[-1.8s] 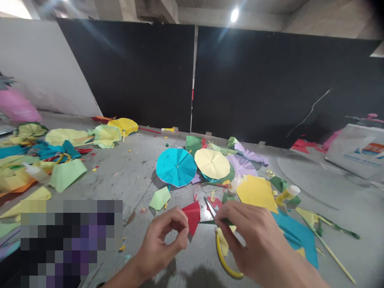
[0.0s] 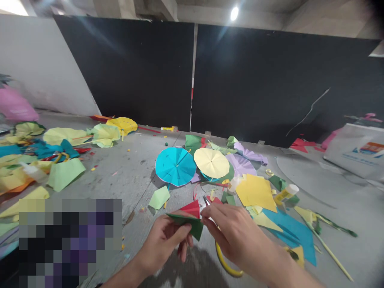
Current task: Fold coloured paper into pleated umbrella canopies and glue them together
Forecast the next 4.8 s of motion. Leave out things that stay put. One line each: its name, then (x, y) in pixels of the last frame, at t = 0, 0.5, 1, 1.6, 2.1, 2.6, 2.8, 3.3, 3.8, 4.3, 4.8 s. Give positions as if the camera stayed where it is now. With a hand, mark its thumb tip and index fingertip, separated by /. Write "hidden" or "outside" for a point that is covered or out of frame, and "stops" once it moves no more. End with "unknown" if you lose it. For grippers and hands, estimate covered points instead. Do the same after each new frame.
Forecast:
dark green folded paper: (191, 225) (196, 233) (191, 243) (207, 241) (201, 234) (198, 237) (195, 239) (192, 248) (181, 223) (200, 250) (204, 256)
left hand: (192, 223)/(195, 227) (189, 223)/(186, 229) (190, 238)/(190, 244) (187, 232)/(185, 237) (195, 237)/(202, 237) (191, 239)/(198, 237) (195, 241)/(200, 247) (191, 244)/(196, 255) (177, 218)/(183, 226) (196, 241)/(202, 245) (199, 249)/(204, 253)
right hand: (207, 218)/(205, 228) (207, 222)/(206, 229) (203, 238)/(197, 243) (221, 226)/(219, 241) (207, 231)/(208, 241) (209, 230)/(206, 237) (207, 236)/(202, 241) (210, 242)/(203, 248) (231, 212)/(225, 219) (210, 238)/(206, 246) (219, 249)/(211, 253)

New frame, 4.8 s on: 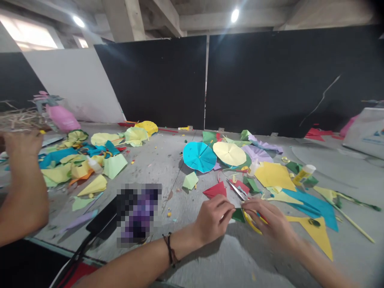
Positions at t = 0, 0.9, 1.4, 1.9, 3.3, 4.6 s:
dark green folded paper: (238, 214) (245, 216) (242, 219) (242, 215) (245, 206) (239, 203)
left hand: (233, 210)/(237, 214) (237, 216)/(239, 218) (237, 219)/(239, 223) (237, 221)/(241, 211) (236, 211)/(240, 212) (234, 199)/(227, 203)
right hand: (249, 209)/(243, 211) (245, 213)/(244, 217) (245, 215)/(243, 224) unknown

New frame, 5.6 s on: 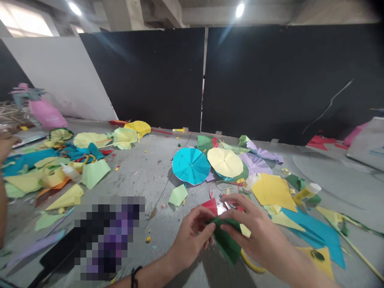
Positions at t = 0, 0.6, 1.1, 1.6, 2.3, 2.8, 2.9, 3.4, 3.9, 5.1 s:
dark green folded paper: (227, 236) (219, 241) (219, 242) (224, 244) (230, 240) (225, 245) (226, 240) (223, 249) (221, 258) (224, 231)
left hand: (218, 223)/(213, 222) (214, 237)/(216, 239) (214, 237)/(216, 241) (215, 239)/(218, 244) (214, 237)/(215, 241) (216, 236)/(217, 241) (214, 232)/(215, 238) (216, 236)/(217, 239) (216, 247)/(219, 249) (218, 226)/(214, 219)
right hand: (227, 221)/(220, 224) (225, 232)/(222, 240) (225, 235)/(223, 245) (232, 234)/(231, 246) (240, 229)/(236, 239) (233, 232)/(228, 238) (235, 227)/(231, 234) (230, 235)/(225, 239) (230, 246)/(223, 247) (236, 216)/(231, 221)

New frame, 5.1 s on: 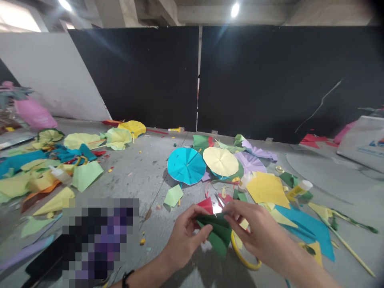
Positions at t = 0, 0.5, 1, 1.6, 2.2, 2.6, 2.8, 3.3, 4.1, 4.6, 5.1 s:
dark green folded paper: (218, 230) (217, 229) (216, 233) (213, 235) (217, 254) (219, 238) (219, 238) (215, 243) (225, 244) (222, 244) (215, 245)
left hand: (213, 225)/(209, 219) (214, 229)/(209, 217) (209, 228)/(211, 222) (200, 235)/(202, 242) (204, 240)/(209, 246) (201, 238)/(209, 243) (204, 242)/(210, 241) (207, 239)/(211, 241) (207, 242)/(210, 246) (213, 240)/(219, 243) (211, 242)/(218, 247)
right hand: (230, 215)/(225, 220) (235, 213)/(227, 221) (224, 218)/(222, 221) (222, 230)/(217, 233) (225, 233)/(219, 237) (224, 234)/(220, 238) (226, 232)/(220, 238) (223, 236)/(216, 244) (239, 229)/(235, 246) (226, 233)/(222, 244) (226, 240)/(218, 243)

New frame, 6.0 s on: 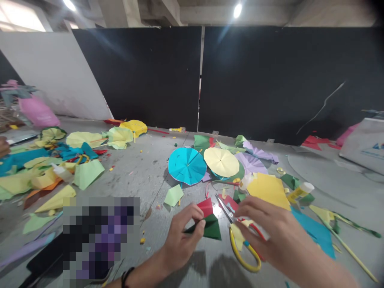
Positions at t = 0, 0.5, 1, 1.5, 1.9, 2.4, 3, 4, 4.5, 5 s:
dark green folded paper: (209, 227) (211, 217) (210, 223) (213, 227) (217, 228) (238, 211) (215, 230) (207, 219) (209, 227) (212, 235)
left hand: (202, 220)/(203, 229) (207, 227)/(212, 220) (206, 230)/(213, 231) (207, 234)/(210, 239) (207, 234)/(210, 238) (203, 224)/(205, 227) (210, 236)/(217, 241) (205, 221)/(205, 226) (210, 218)/(210, 216) (213, 236)/(214, 239)
right hand: (241, 222)/(235, 223) (225, 220)/(218, 226) (223, 226)/(217, 236) (226, 227)/(222, 240) (231, 226)/(227, 240) (251, 211)/(246, 220) (229, 239)/(220, 241) (251, 218)/(246, 225) (224, 228)/(214, 230) (228, 230)/(225, 243)

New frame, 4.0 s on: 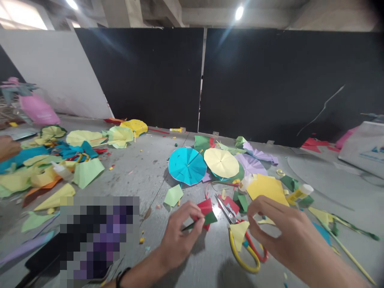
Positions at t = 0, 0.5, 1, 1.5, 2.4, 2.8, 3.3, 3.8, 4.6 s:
dark green folded paper: (206, 220) (209, 228) (212, 236) (211, 246) (214, 247) (207, 233) (205, 246) (208, 252) (220, 241)
left hand: (204, 222)/(205, 226) (210, 219)/(210, 217) (212, 237)/(214, 240) (209, 247)/(212, 248) (206, 245)/(211, 250) (203, 228)/(203, 233) (207, 244)/(209, 248) (209, 256)/(215, 258) (211, 240)/(215, 246)
right hand: (251, 220)/(246, 226) (224, 230)/(214, 230) (228, 231)/(224, 244) (228, 241)/(218, 245) (245, 240)/(239, 246) (225, 231)/(218, 227) (222, 240)/(214, 249) (228, 252)/(218, 257) (243, 237)/(232, 245)

